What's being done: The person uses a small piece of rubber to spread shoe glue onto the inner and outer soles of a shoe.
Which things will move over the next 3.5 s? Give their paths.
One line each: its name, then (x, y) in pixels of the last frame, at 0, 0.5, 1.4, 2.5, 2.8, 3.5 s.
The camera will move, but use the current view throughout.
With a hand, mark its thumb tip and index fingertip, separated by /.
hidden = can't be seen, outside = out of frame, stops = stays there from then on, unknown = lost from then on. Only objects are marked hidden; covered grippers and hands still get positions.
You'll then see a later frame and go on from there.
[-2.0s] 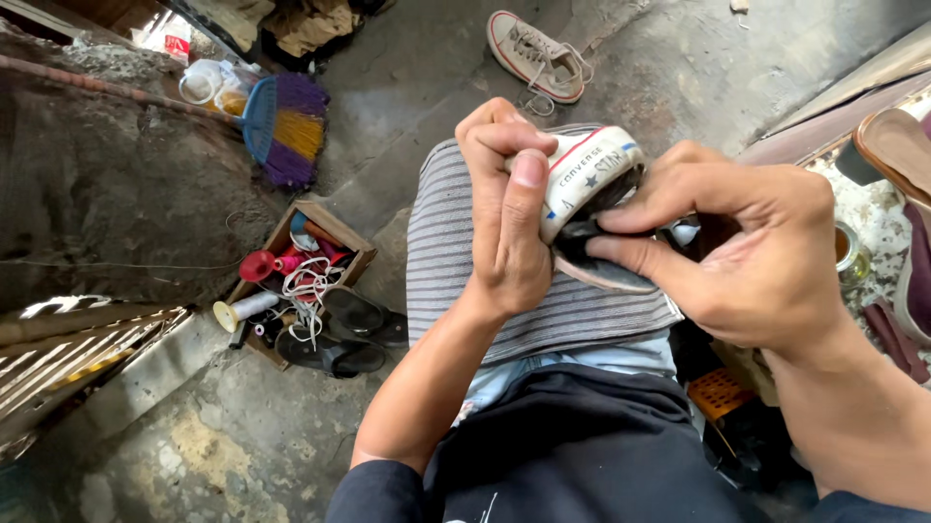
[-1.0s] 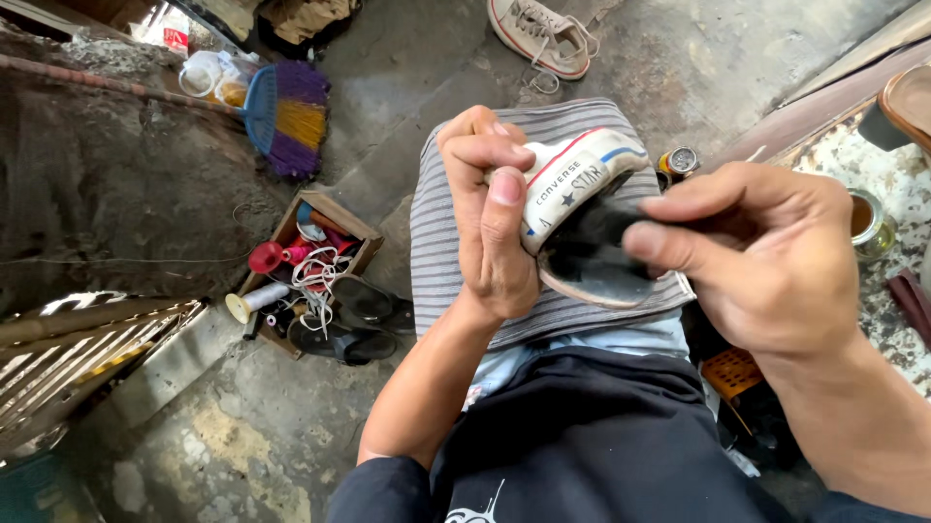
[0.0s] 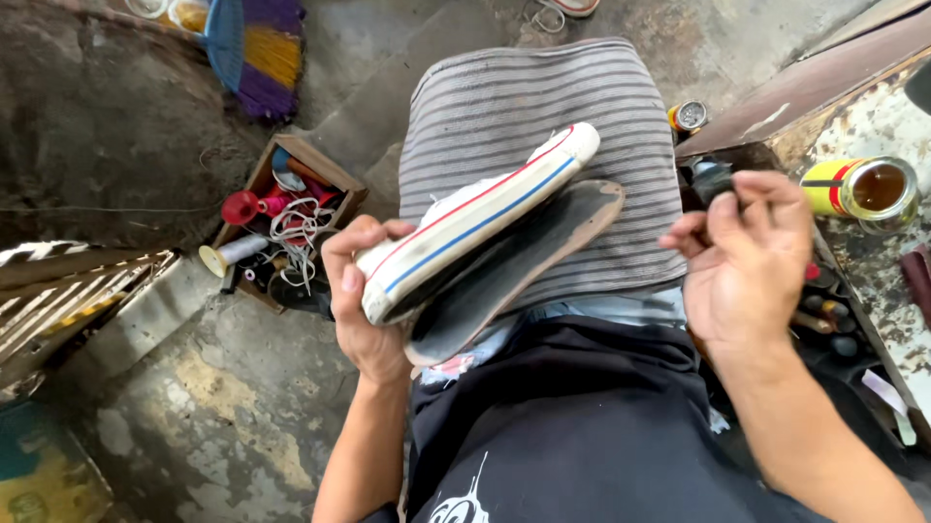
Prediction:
white sneaker with peeled-open sole: (492, 240) (510, 263) (584, 187) (594, 173) (599, 172) (602, 142)
small black rubber piece: (710, 185) (662, 217) (760, 132) (790, 68) (758, 69) outside
left hand: (350, 272)/(374, 243) (381, 336)/(407, 318) (575, 160)/(577, 119) (540, 191)/(570, 89) (582, 173)/(566, 83) (624, 91)/(579, 51)
right hand: (713, 198)/(744, 184) (611, 228)/(661, 194) (679, 191)/(761, 106) (718, 120)/(793, 44) (705, 115)/(761, 47) outside

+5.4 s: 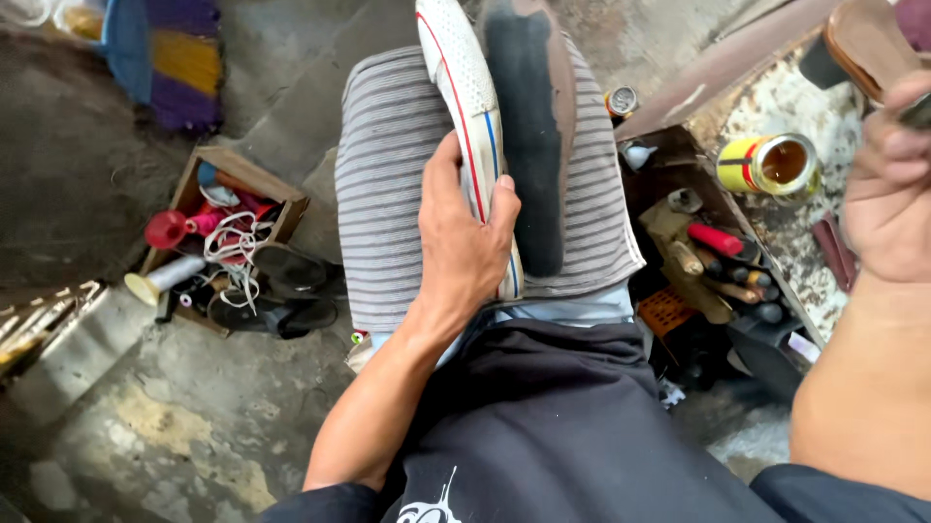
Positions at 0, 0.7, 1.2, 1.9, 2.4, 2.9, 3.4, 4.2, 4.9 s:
white sneaker with peeled-open sole: (495, 138) (463, 117) (464, 113) (465, 119) (431, 132) (433, 126) (445, 124) (456, 124) (460, 123)
small black rubber piece: (916, 112) (727, 127) (695, 135) (634, 96) (538, 152) (546, 129) (561, 15) (558, 145) (561, 37)
left hand: (498, 182)/(461, 134) (446, 191)/(457, 151) (450, 178)/(452, 144) (499, 213)/(470, 151) (450, 183)/(461, 151) (447, 184)/(459, 157) (455, 191)/(463, 160) (475, 213)/(463, 157) (492, 227)/(467, 159)
right hand: outside/(919, 91) (754, 131)/(767, 102) (722, 138)/(735, 109) (651, 98)/(679, 72) (544, 150)/(528, 140) (551, 139)/(535, 116) (559, 15)/(570, 5) (547, 161)/(533, 151) (552, 33)/(540, 21)

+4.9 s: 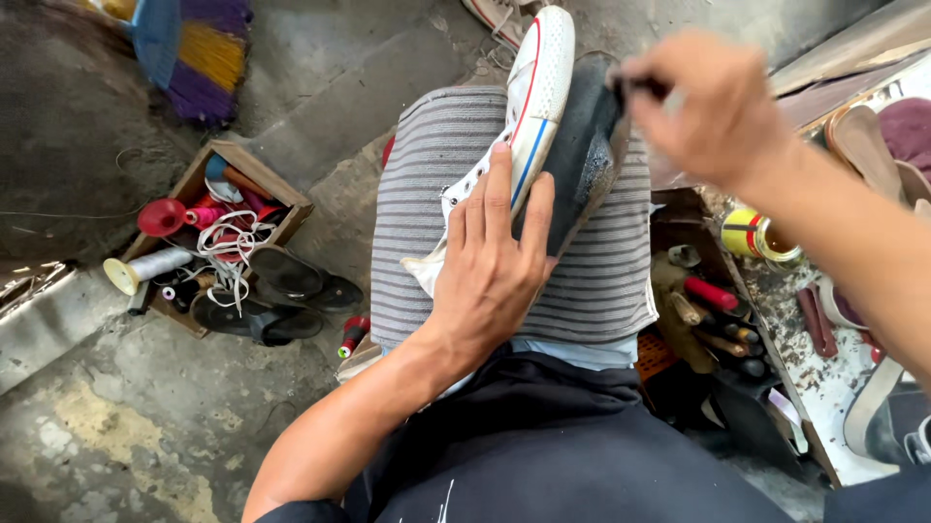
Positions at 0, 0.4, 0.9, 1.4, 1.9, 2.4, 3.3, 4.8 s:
white sneaker with peeled-open sole: (535, 148) (535, 150) (541, 148) (555, 159) (559, 162) (560, 159) (553, 155) (531, 153)
small black rubber piece: (637, 87) (627, 67) (582, 198) (868, 243) (804, 225) (850, 234) (778, 117) (644, 93)
left hand: (543, 247)/(544, 181) (540, 247)/(543, 181) (544, 253)/(546, 177) (563, 260)/(559, 182) (570, 256)/(556, 183) (572, 256)/(561, 179) (562, 261)/(551, 174) (532, 228)/(541, 175)
right hand: (630, 82)/(620, 70) (618, 67)/(621, 53) (603, 187)/(587, 173) (871, 239)/(908, 220) (801, 225)/(810, 218) (859, 226)/(884, 233) (794, 137)/(802, 101) (661, 80)/(627, 87)

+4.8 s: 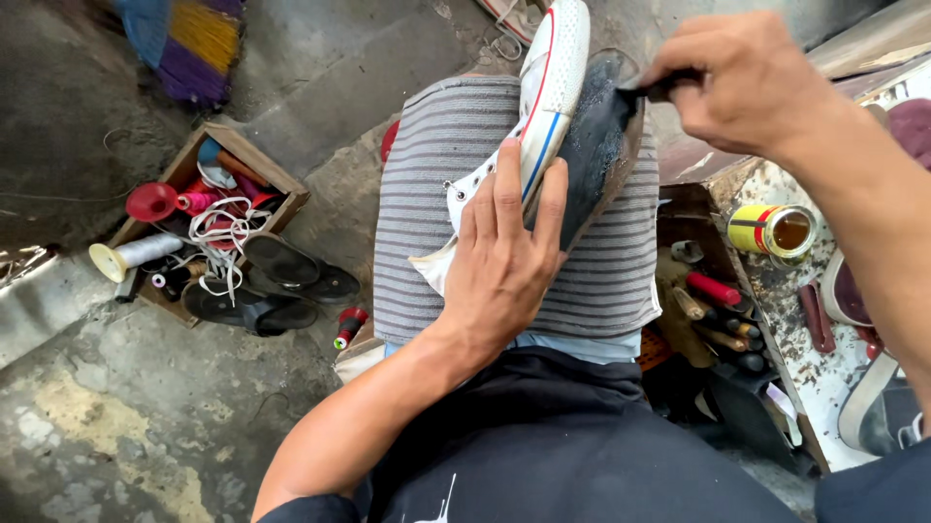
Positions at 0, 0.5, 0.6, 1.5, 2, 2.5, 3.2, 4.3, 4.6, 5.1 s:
white sneaker with peeled-open sole: (545, 142) (549, 140) (549, 141) (549, 139) (547, 141) (550, 143) (547, 142) (545, 144) (550, 139) (565, 149)
small black rubber piece: (658, 86) (636, 66) (611, 66) (612, 72) (593, 120) (628, 98) (648, 57) (603, 233) (610, 187) (871, 164)
left hand: (544, 220)/(556, 164) (541, 218)/(560, 166) (539, 213)/(558, 165) (544, 215)/(560, 164) (544, 218)/(558, 164) (543, 221)/(560, 167) (552, 241)/(559, 169) (549, 243)/(555, 165) (556, 256)/(557, 164) (570, 253)/(562, 154)
right hand: (675, 72)/(640, 79) (669, 55)/(633, 66) (673, 66)/(627, 76) (648, 72)/(616, 79) (635, 130)/(623, 126) (650, 94)/(617, 106) (640, 69)/(648, 63) (605, 225)/(599, 223) (641, 203)/(610, 189) (875, 162)/(905, 146)

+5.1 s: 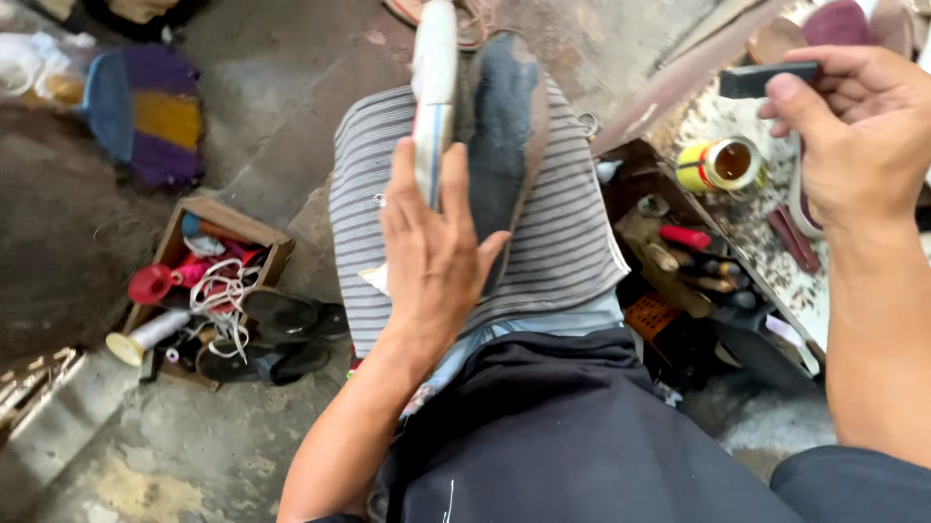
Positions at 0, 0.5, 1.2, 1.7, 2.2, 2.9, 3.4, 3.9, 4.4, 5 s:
white sneaker with peeled-open sole: (465, 142) (484, 146) (481, 134) (482, 138) (470, 146) (463, 153) (462, 151) (463, 148) (452, 157) (451, 185)
small black rubber piece: (765, 80) (761, 155) (784, 148) (765, 184) (730, 137) (521, 212) (538, 179) (519, 186) (511, 196) (524, 185)
left hand: (507, 237)/(456, 148) (524, 227)/(465, 132) (532, 216)/(465, 123) (531, 219)/(468, 125) (501, 242)/(460, 133) (462, 253)/(452, 139) (457, 255)/(453, 138) (446, 238)/(460, 138) (468, 270)/(459, 153) (467, 245)/(420, 204)
right hand: (768, 77)/(790, 53) (762, 153)/(776, 137) (792, 138)/(817, 131) (785, 169)/(800, 157) (737, 148)/(737, 115) (523, 214)/(518, 199) (537, 195)/(533, 179) (517, 191)/(520, 181) (511, 204)/(512, 188) (520, 197)/(517, 186)

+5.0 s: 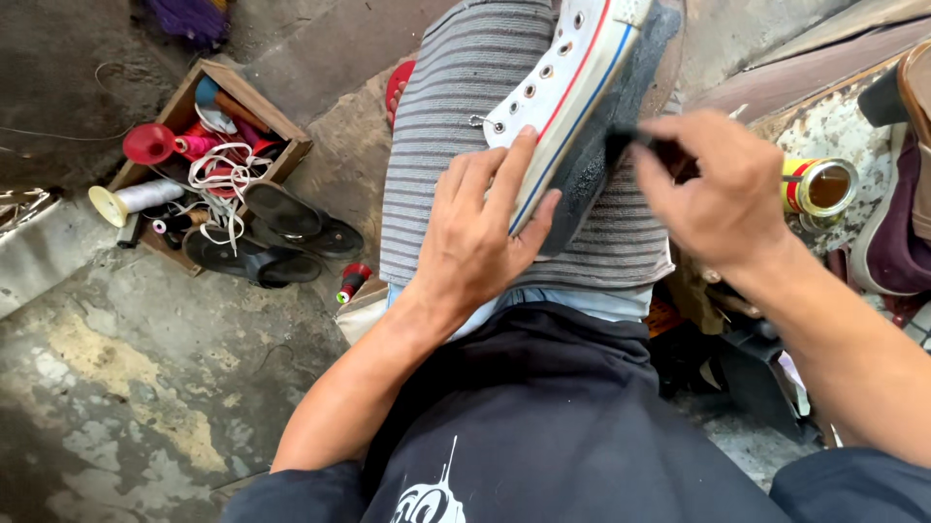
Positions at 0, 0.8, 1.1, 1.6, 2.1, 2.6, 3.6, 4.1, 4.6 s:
white sneaker with peeled-open sole: (570, 116) (578, 109) (581, 95) (593, 71) (591, 67) (588, 76) (607, 66) (632, 46) (639, 46)
small black rubber piece: (634, 142) (583, 186) (566, 209) (634, 128) (598, 194) (630, 142) (676, 145) (895, 188) (850, 174)
left hand: (559, 191)/(529, 128) (551, 187)/(528, 131) (551, 179)/(528, 123) (572, 130)/(544, 79) (566, 123)/(545, 72) (564, 126)/(543, 76) (565, 130)/(546, 80) (571, 125)/(554, 78) (574, 124)/(556, 78)
right hand: (626, 155)/(625, 142) (600, 187)/(598, 182) (587, 208)/(580, 209) (650, 152)/(636, 153) (623, 200)/(613, 200) (639, 167)/(634, 173) (682, 155)/(688, 137) (907, 184)/outside (849, 171)/(862, 160)

